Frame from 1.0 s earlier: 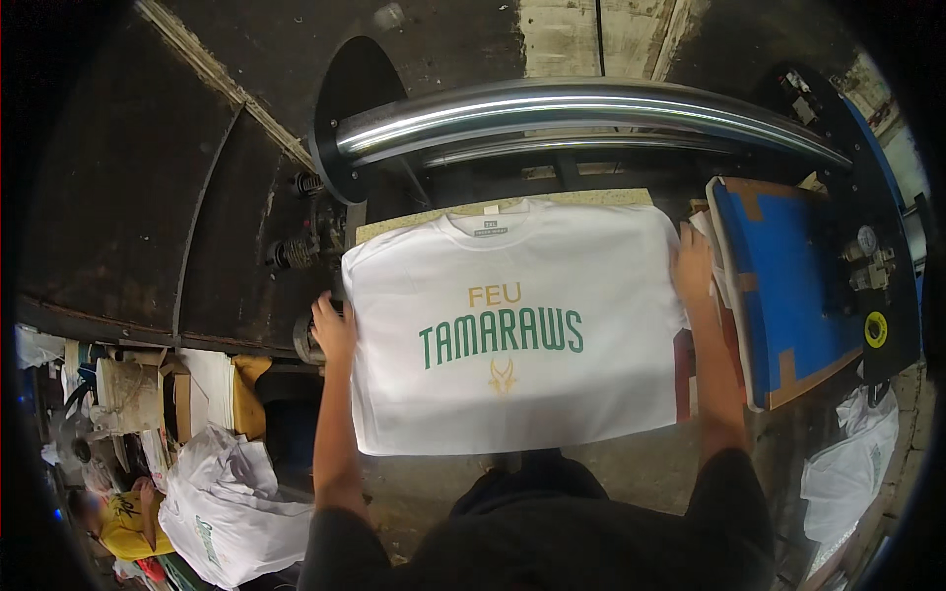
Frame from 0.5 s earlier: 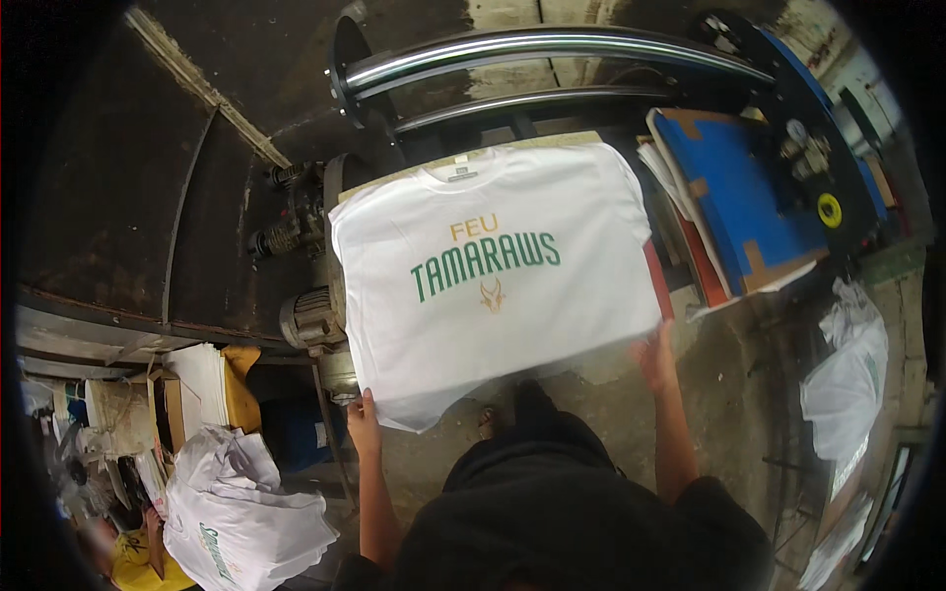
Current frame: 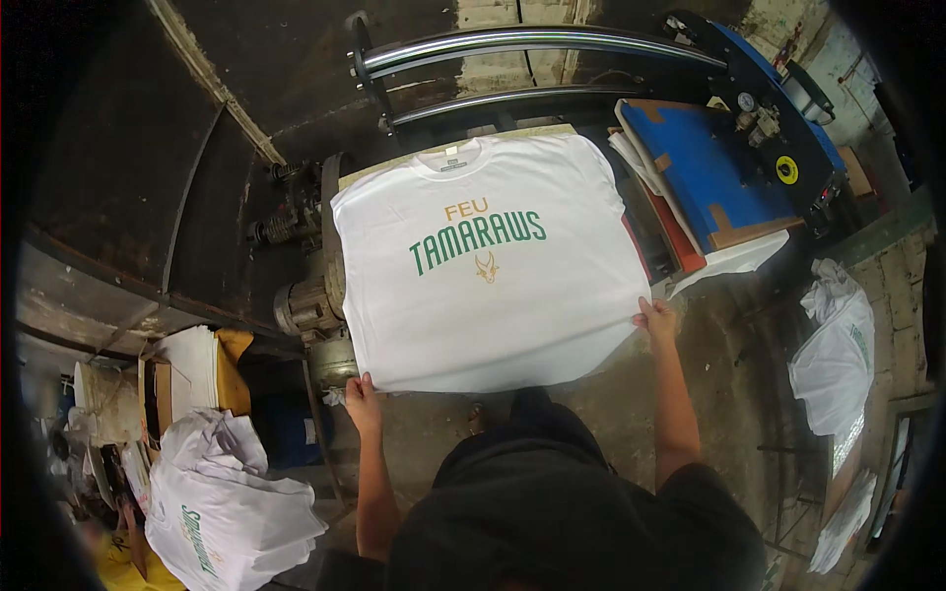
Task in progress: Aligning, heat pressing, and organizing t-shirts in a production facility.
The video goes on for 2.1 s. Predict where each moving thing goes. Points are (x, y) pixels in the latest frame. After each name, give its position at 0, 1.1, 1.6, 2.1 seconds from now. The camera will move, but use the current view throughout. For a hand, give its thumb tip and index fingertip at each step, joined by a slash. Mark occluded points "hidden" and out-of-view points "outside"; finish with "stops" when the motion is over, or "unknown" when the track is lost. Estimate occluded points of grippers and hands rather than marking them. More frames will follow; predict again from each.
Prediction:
blue heat press head: (718, 165) (718, 165) (685, 154) (593, 175)
left hand: (366, 374)/(365, 388) (469, 424)/(465, 422) (475, 476)/(470, 473) (467, 505)/(466, 500)
right hand: (640, 298)/(642, 306) (798, 222)/(805, 212) (778, 224)/(783, 216) (735, 228)/(730, 221)

